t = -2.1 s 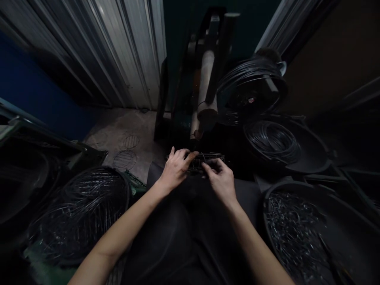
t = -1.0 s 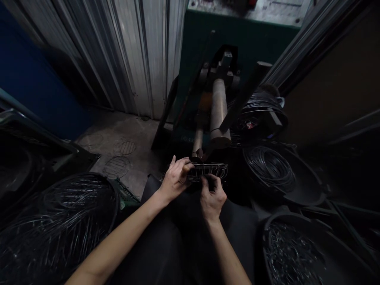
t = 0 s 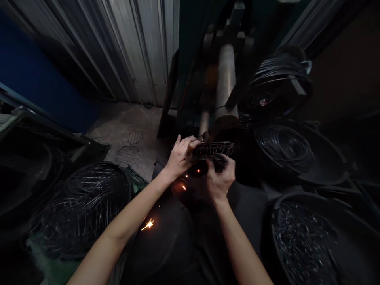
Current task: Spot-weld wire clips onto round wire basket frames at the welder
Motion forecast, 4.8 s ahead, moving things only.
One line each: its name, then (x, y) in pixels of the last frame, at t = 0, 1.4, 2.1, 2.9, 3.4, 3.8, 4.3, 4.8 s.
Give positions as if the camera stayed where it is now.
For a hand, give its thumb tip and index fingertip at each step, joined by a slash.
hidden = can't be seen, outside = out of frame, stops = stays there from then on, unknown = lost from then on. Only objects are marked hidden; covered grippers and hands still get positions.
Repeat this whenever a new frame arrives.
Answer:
round wire basket frame: (210, 150) (209, 179) (207, 176) (202, 167) (202, 158) (203, 152) (203, 150) (206, 152)
small bent wire clip: hidden hidden (215, 175) (209, 165) (208, 157) (207, 152) (208, 150) (209, 154)
left hand: (198, 157)/(200, 144) (195, 184)/(199, 167) (200, 181)/(206, 165) (196, 176)/(202, 161) (197, 167)/(200, 155) (198, 162)/(200, 150) (199, 160)/(201, 148) (199, 158)/(201, 145)
right hand: (208, 160)/(215, 157) (306, 248)/(307, 251) (217, 180)/(218, 181) (207, 170)/(208, 170) (207, 164)/(207, 163) (207, 159)/(208, 159) (207, 157)/(208, 156) (207, 161)/(213, 157)

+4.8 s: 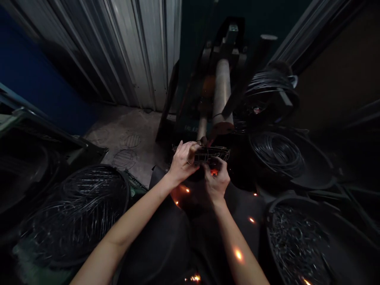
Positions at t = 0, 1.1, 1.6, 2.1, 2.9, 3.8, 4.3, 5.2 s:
round wire basket frame: (204, 154) (202, 171) (204, 172) (201, 172) (200, 169) (201, 155) stops
small bent wire clip: hidden hidden hidden (217, 187) (209, 166) (207, 156) (207, 154) hidden
left hand: (198, 160)/(200, 148) (184, 172)/(189, 157) (192, 176)/(198, 160) (198, 177)/(205, 163) (197, 174)/(203, 160) (197, 163)/(202, 150) (197, 160)/(201, 149) (181, 163)/(172, 139)
right hand: (206, 163)/(211, 160) (279, 233)/(286, 243) (302, 245)/(304, 247) (226, 194)/(226, 190) (208, 171)/(209, 172) (207, 162)/(207, 162) (206, 159)/(206, 159) (205, 162)/(217, 160)

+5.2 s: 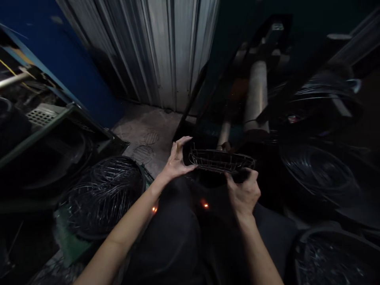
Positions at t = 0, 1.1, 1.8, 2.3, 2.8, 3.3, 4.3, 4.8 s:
round wire basket frame: (220, 162) (227, 194) (229, 206) (231, 198) (227, 191) (224, 187) (222, 182) (223, 174)
small bent wire clip: hidden hidden (277, 249) (235, 202) (223, 198) (231, 202) (230, 181) (226, 176)
left hand: (199, 166)/(194, 140) (216, 199)/(223, 179) (217, 208)/(222, 189) (221, 202)/(226, 183) (219, 195)/(222, 175) (218, 192)/(222, 172) (219, 188)/(222, 169) (216, 182)/(223, 164)
right hand: (226, 169)/(239, 169) (307, 269)/(313, 280) (296, 265)/(292, 263) (239, 208)/(235, 201) (228, 205)/(226, 191) (237, 210)/(233, 201) (228, 185)/(228, 185) (226, 183)/(224, 181)

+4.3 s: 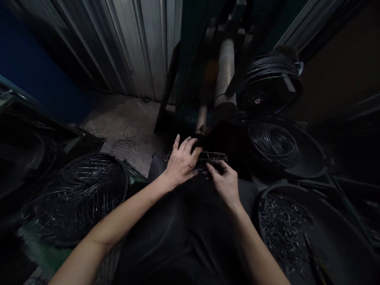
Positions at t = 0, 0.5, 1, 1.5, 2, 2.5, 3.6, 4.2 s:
round wire basket frame: (201, 162) (201, 154) (203, 148) (203, 142) (201, 141) (205, 140) (171, 193) (160, 201)
small bent wire clip: (207, 160) (204, 156) (206, 149) (206, 143) (206, 141) hidden hidden hidden
left hand: (199, 168)/(200, 150) (196, 163)/(200, 146) (197, 154)/(202, 141) (197, 150)/(201, 136) (196, 148)/(200, 134) (195, 148)/(199, 133) unknown
right hand: (206, 163)/(207, 164) (205, 162)/(203, 161) (207, 155)/(205, 153) (206, 150)/(205, 148) (205, 148)/(203, 147) (225, 163)/(229, 156) (188, 174)/(190, 175) (185, 181)/(188, 181)

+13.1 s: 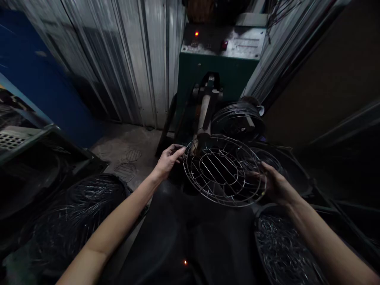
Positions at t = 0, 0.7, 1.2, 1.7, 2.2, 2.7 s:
round wire basket frame: (224, 169) (221, 173) (217, 177) (214, 169) (234, 174) (215, 197)
left hand: (186, 148)/(186, 148) (182, 147)/(183, 140) (185, 161)/(185, 149) (185, 160)/(184, 148) (189, 161)/(186, 153) (176, 175)/(174, 164)
right hand: (259, 164)/(250, 164) (257, 169)/(246, 168) (256, 174)/(247, 167) (258, 171)/(254, 170) unknown

